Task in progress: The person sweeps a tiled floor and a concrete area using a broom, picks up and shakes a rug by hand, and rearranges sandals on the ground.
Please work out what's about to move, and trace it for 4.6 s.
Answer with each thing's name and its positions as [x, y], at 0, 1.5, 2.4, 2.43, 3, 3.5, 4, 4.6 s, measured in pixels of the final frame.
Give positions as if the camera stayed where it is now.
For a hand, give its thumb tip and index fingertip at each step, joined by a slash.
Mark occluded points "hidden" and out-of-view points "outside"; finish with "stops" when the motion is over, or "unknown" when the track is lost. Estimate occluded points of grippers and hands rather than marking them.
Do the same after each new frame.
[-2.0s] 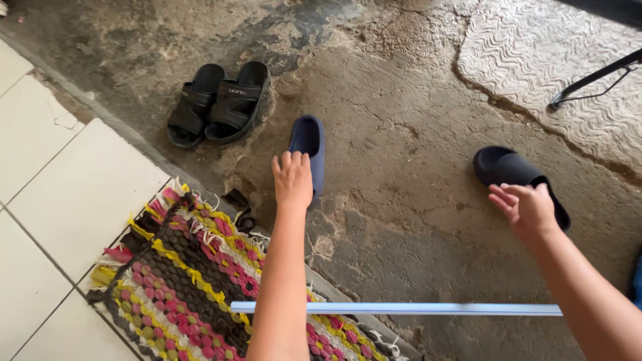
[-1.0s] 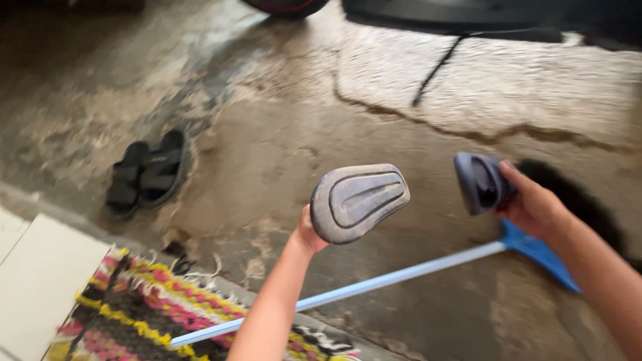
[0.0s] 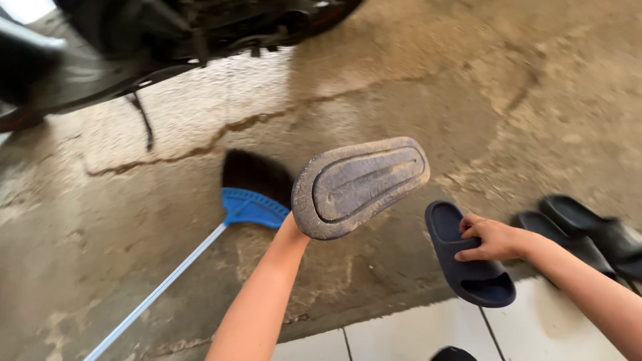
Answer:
navy blue slide sandal: [359, 187] [485, 240] [520, 264] [519, 266] [517, 268] [520, 275] [427, 262] hidden
navy blue slide sandal: [468, 255] [505, 288] [445, 258] [447, 259] [479, 284] [478, 273] hidden hidden
left hand: [333, 171]/[352, 168] [454, 220]/[462, 216] [454, 296]/[440, 259] [456, 298]/[441, 260] [470, 320]/[472, 273] [479, 311]/[477, 257] [276, 206]/[248, 188] [28, 360]/[44, 352]
right hand: [461, 258]/[464, 249] [472, 214]/[454, 199] [517, 261]/[511, 263] [514, 261]/[510, 264] [514, 272]/[510, 275] [521, 268]/[503, 265] [287, 198]/[281, 199] [59, 314]/[60, 328]

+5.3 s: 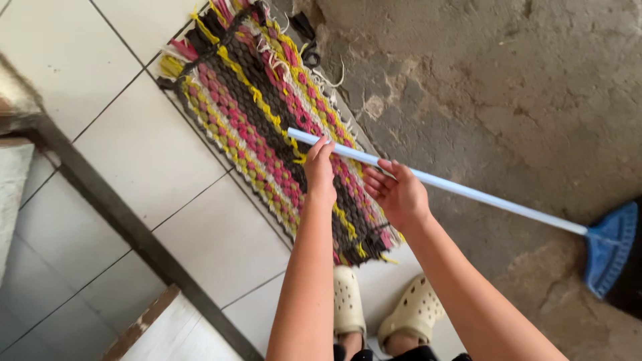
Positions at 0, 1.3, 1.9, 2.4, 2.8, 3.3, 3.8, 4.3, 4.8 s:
blue broom with black bristles: [471, 194] [578, 230] outside outside outside outside outside outside outside
right hand: [396, 165]/[380, 165] [606, 267]/[622, 274] unknown

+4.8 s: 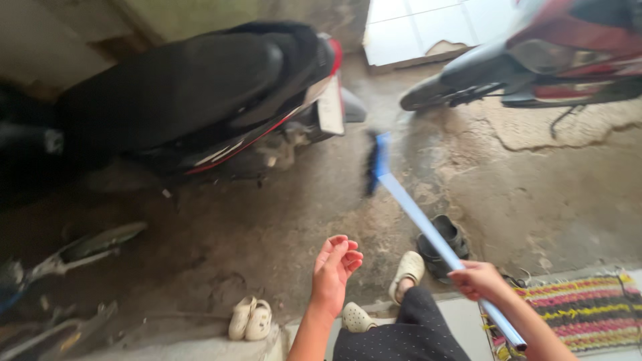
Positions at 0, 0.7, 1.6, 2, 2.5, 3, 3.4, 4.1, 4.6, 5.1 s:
blue broom with black bristles: [413, 211] [552, 212] [572, 181] [498, 207] [562, 193] [565, 199] [593, 262] [460, 303] [428, 286] [431, 293]
left hand: [343, 245]/[345, 240] [461, 168]/[461, 165] [533, 87]/[534, 87] [578, 76]/[581, 77] [595, 100]/[594, 100] [615, 127]/[614, 131] [555, 174]/[549, 180] [445, 222]/[431, 221] [436, 233]/[426, 231] [440, 244]/[428, 240]
right hand: [450, 273]/[450, 272] [543, 245]/[542, 246] [539, 220]/[540, 220] [497, 254]/[496, 244] [529, 246]/[533, 239] [510, 216]/[522, 224] [506, 220]/[507, 242] [439, 241]/[434, 250] [416, 228]/[413, 226] [417, 233]/[415, 230]

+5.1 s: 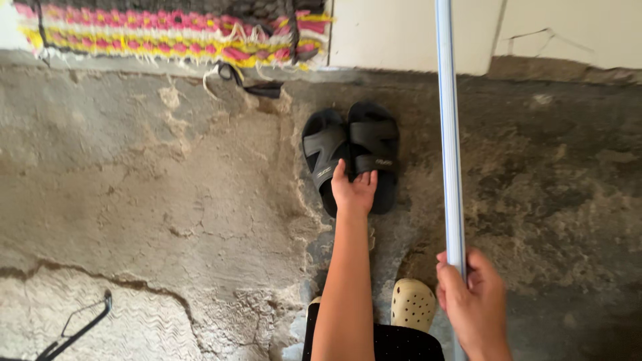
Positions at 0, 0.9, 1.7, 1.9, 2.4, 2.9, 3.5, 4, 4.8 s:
blue broom with black bristles: [447, 100] outside outside outside outside outside outside outside outside
black strapped sandal: [373, 152] outside stops
black strapped sandal: [325, 157] [593, 184] stops
left hand: [340, 164]/[348, 168] outside/[610, 168] outside outside outside outside outside outside outside
right hand: [440, 259]/[436, 262] outside outside outside outside outside outside outside outside

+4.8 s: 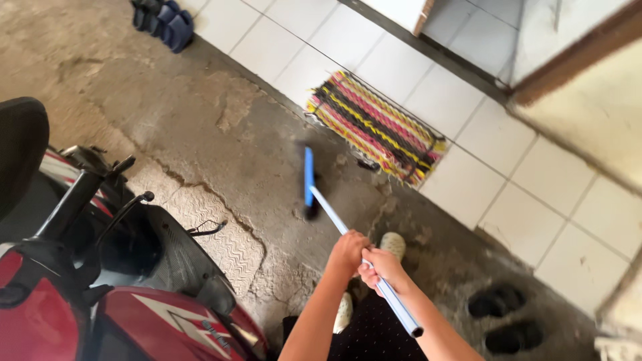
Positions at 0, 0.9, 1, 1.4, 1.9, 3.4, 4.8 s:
blue broom with black bristles: [335, 219] [367, 160] [357, 156] [395, 136] [454, 110] [432, 94] [338, 102]
multicolored striped woven rug: [376, 128] [376, 128] [376, 128] [376, 128] [376, 128] [336, 111] [275, 120]
left hand: [370, 255]/[369, 250] [414, 179]/[407, 189] [409, 173]/[403, 182] [444, 174]/[442, 164] [409, 169]/[402, 159] [318, 110]/[318, 113] [246, 104]/[244, 113]
right hand: [364, 251]/[364, 257] [403, 189]/[407, 194] [400, 182]/[399, 186] [434, 173]/[429, 176] [454, 167]/[469, 156] [461, 159]/[464, 148] [389, 122]/[385, 122]

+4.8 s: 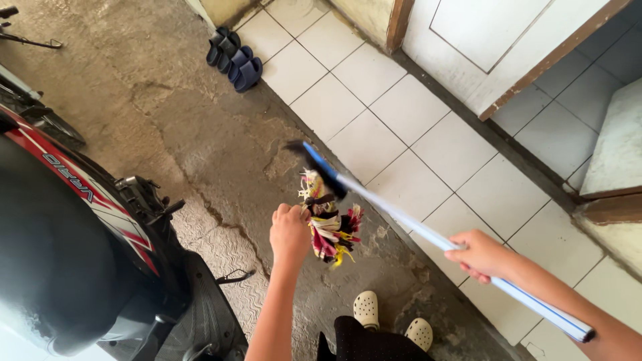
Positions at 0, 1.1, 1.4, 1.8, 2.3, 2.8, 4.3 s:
blue broom with black bristles: [396, 214] [460, 262] [467, 273] [528, 310] [505, 308] [462, 316] [561, 164]
multicolored striped woven rug: [329, 221] [353, 250] [373, 264] [371, 287] [364, 292] [362, 267] [421, 195]
left hand: [307, 211]/[302, 217] [330, 248]/[325, 256] [360, 258]/[355, 263] [354, 289]/[353, 295] [351, 295]/[349, 300] [328, 264]/[337, 272] [497, 274]/[487, 278]
right hand: [448, 254]/[442, 249] [473, 294]/[478, 293] [521, 329]/[515, 315] [528, 340]/[529, 343] outside outside [626, 224]/[610, 223]

